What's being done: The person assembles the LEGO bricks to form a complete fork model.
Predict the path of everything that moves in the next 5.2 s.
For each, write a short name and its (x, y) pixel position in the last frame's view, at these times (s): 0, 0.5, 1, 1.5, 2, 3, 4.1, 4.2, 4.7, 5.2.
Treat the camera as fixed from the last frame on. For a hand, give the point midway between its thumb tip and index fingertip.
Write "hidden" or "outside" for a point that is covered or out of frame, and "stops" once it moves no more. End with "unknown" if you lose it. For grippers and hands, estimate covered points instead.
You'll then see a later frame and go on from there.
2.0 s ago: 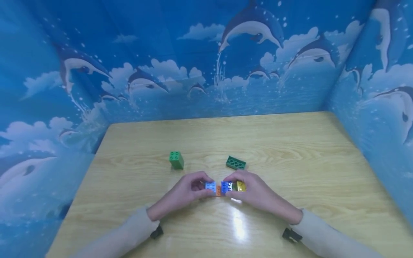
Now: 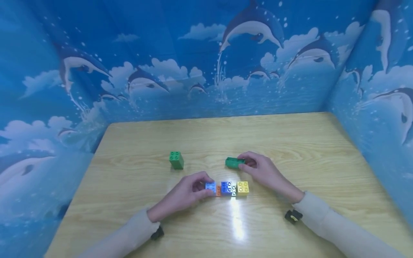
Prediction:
flat dark green 2x4 LEGO brick: (235, 163) (235, 166) (232, 167) (232, 167) (232, 169) (229, 171) stops
right hand: (238, 163) (237, 163) (235, 164) (236, 168) (235, 168) (233, 172) (243, 184) (242, 185) (241, 188) (244, 182)

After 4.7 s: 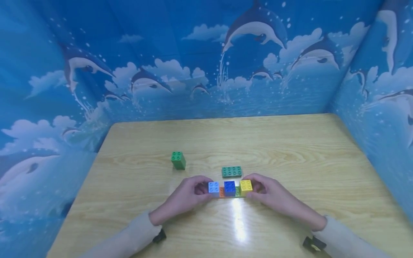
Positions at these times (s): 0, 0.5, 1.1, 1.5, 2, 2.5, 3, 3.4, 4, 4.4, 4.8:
multicolored LEGO prong assembly: (230, 189) (231, 188) (231, 177) (232, 173) (233, 168) (232, 163) (231, 166) stops
left hand: (213, 191) (214, 186) (216, 177) (217, 174) (217, 169) (217, 162) (216, 163) (216, 167) (222, 165) (227, 165) (226, 167)
right hand: (243, 189) (245, 183) (247, 172) (248, 170) (249, 166) (249, 163) (247, 168) (247, 168) (238, 163) (232, 165) (232, 165)

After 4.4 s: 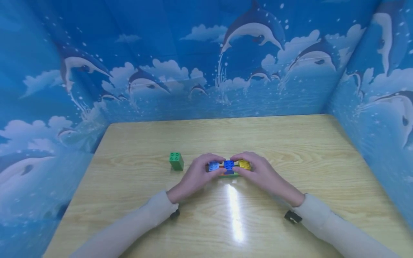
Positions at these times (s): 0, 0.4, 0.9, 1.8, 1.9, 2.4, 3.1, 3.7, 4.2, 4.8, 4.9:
tall green LEGO column: (176, 161) (176, 161) (176, 161) (176, 161) (176, 161) (176, 161) (175, 160) (182, 167) (191, 172) (207, 182) (209, 184)
left hand: (225, 166) (225, 167) (225, 167) (192, 178) (188, 179) (170, 171) (177, 161) (182, 169) (191, 177) (207, 187) (209, 188)

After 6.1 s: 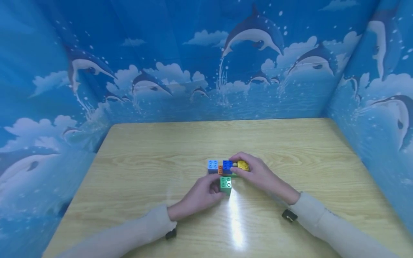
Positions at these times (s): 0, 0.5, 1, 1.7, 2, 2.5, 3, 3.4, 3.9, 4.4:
multicolored LEGO prong assembly: (228, 168) (228, 168) (228, 168) (228, 167) (227, 163) (227, 158) (227, 161) (228, 166) (228, 170) (228, 172)
flat dark green 2x4 LEGO brick: (228, 176) (228, 176) (228, 176) (227, 176) (228, 173) (227, 170) (227, 174) (227, 179) (227, 183) (227, 185)
left hand: (225, 191) (216, 188) (204, 167) (211, 169) (210, 164) (208, 157) (208, 159) (208, 164) (208, 169) (207, 172)
right hand: (230, 166) (230, 162) (243, 157) (242, 168) (243, 161) (244, 154) (245, 159) (246, 165) (246, 168) (247, 172)

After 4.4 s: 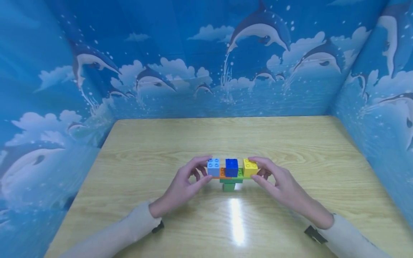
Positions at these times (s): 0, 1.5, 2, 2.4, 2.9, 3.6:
multicolored LEGO prong assembly: (232, 168) (231, 172) (231, 173) (231, 173) (230, 169) (230, 158)
flat dark green 2x4 LEGO brick: (231, 181) (230, 183) (230, 184) (230, 183) (230, 183) (230, 169)
left hand: (211, 168) (209, 172) (209, 174) (210, 174) (209, 170) (212, 159)
right hand: (251, 169) (251, 174) (252, 176) (250, 175) (249, 171) (246, 159)

